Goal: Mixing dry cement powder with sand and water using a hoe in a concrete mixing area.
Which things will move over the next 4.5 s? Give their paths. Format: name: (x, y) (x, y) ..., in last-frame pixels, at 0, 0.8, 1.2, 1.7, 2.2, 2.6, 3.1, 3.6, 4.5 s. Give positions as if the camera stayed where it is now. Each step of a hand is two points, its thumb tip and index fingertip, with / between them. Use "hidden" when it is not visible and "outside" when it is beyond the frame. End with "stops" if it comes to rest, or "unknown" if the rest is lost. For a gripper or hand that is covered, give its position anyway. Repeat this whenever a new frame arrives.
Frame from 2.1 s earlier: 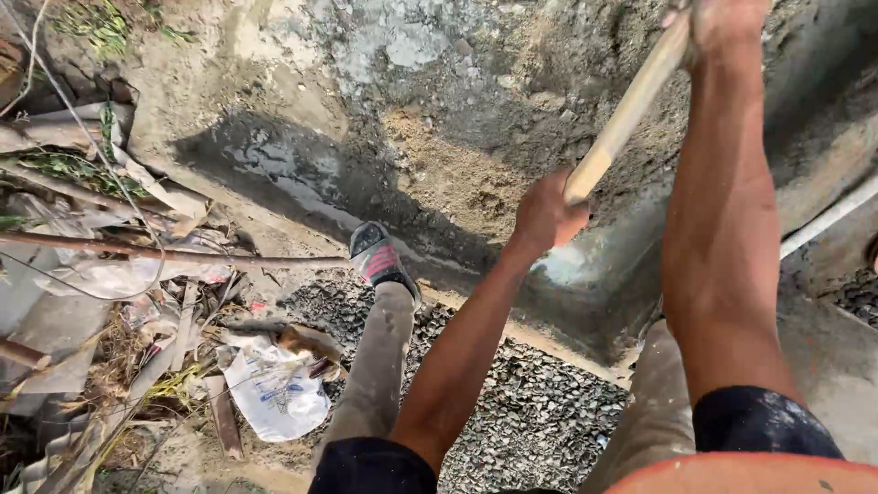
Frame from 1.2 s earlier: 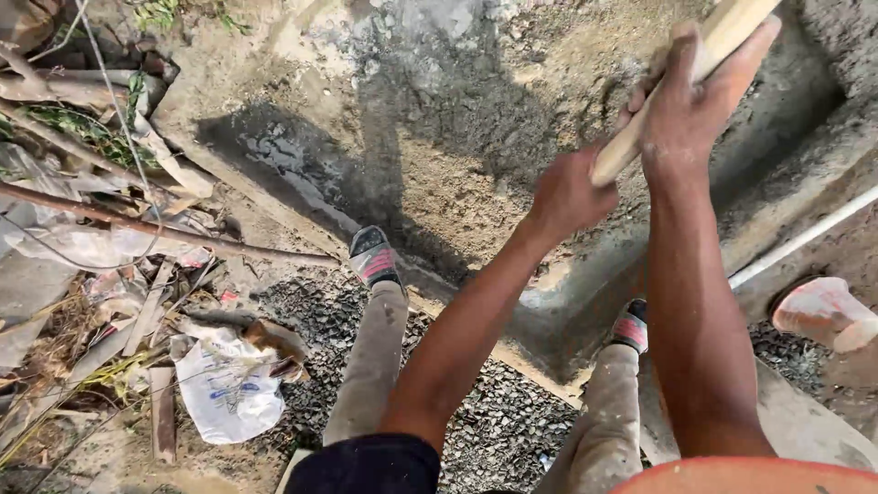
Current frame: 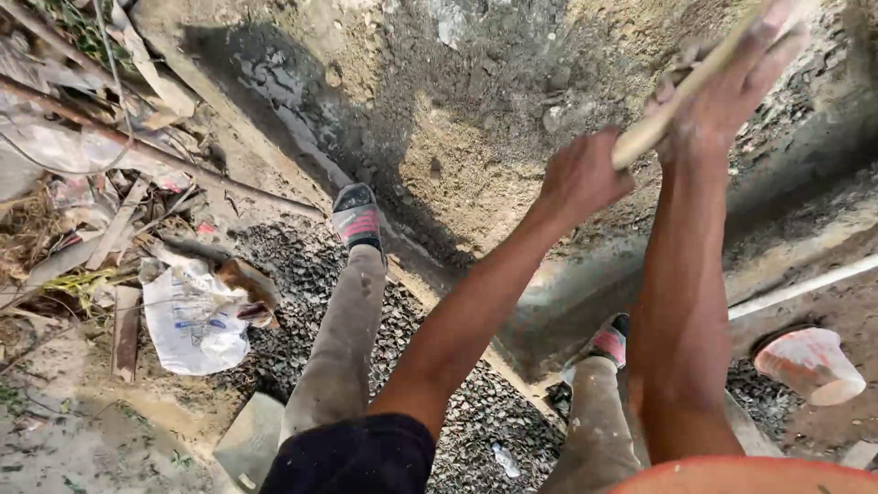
wooden-handled hoe: (707, 75) (569, 201) (605, 143) (585, 252) (685, 196) (617, 243) (645, 218) (453, 233) (550, 226)
left hand: (609, 193)/(599, 166) (453, 383)/(454, 364) (562, 260)/(551, 229) (508, 446)/(506, 418) (626, 270)/(621, 239) (472, 390)/(475, 365) (532, 346)/(532, 312) (278, 386)/(289, 360) (493, 379)/(481, 354)
right hand: (749, 33)/(751, 33) (505, 239)/(511, 239) (650, 61)/(638, 76) (531, 333)/(536, 331) (707, 151)/(704, 154) (551, 285)/(557, 289) (603, 229)/(607, 235) (392, 256)/(395, 261) (513, 243)/(521, 246)

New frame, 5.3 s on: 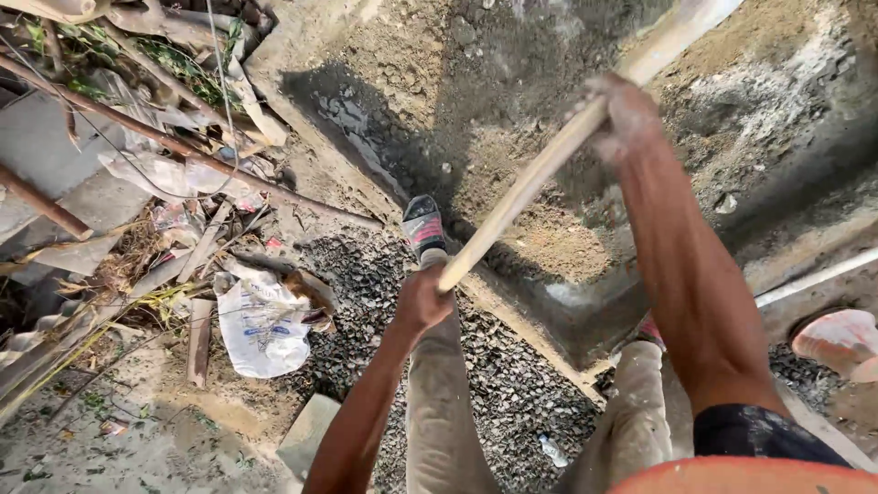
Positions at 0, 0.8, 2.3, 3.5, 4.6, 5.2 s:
wooden-handled hoe: (576, 133) (597, 229) (630, 214) (535, 209) (588, 197) (722, 203)
left hand: (451, 287)/(454, 263) (544, 388)/(537, 375) (540, 385)/(535, 367) (478, 363)/(473, 345) (581, 356)/(577, 343) (613, 362)/(606, 344)
right hand: (587, 85)/(587, 83) (559, 254)/(561, 257) (581, 258)/(586, 258) (519, 190)/(519, 193) (560, 258)/(579, 238) (684, 218)/(691, 219)

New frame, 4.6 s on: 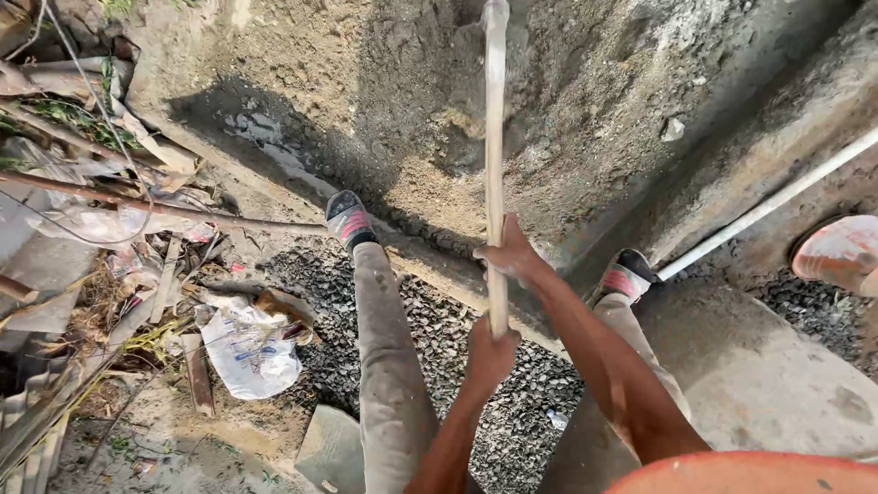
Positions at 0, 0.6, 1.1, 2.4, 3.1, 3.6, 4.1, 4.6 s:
wooden-handled hoe: (495, 165) (634, 144) (550, 228) (451, 129) (506, 197) (535, 230) (631, 101) (565, 200)
left hand: (511, 339)/(509, 326) (553, 343)/(546, 324) (482, 405)/(482, 386) (390, 290)/(394, 273) (501, 325)/(496, 326) (505, 414)/(493, 392) (608, 237)/(600, 227) (537, 383)/(532, 374)
right hand: (480, 236)/(502, 212) (592, 167)/(604, 168) (513, 268)/(520, 274) (422, 133)/(446, 126) (479, 265)/(502, 251) (504, 292)/(512, 290) (610, 120)/(637, 113) (534, 242)/(549, 240)

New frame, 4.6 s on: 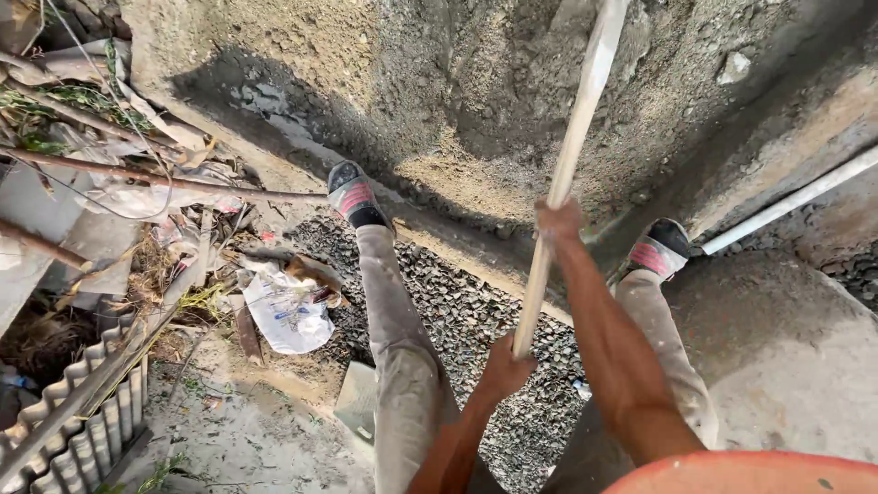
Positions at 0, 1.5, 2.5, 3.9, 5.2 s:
wooden-handled hoe: (569, 158) (531, 148) (431, 158) (520, 217) (485, 157)
left hand: (532, 365)/(529, 355) (480, 386)/(482, 364) (401, 325)/(393, 307) (522, 409)/(504, 378) (406, 400)/(402, 362)
right hand: (535, 208)/(554, 205) (495, 182)/(506, 179) (433, 172)/(445, 171) (498, 270)/(507, 270) (497, 129)/(500, 134)

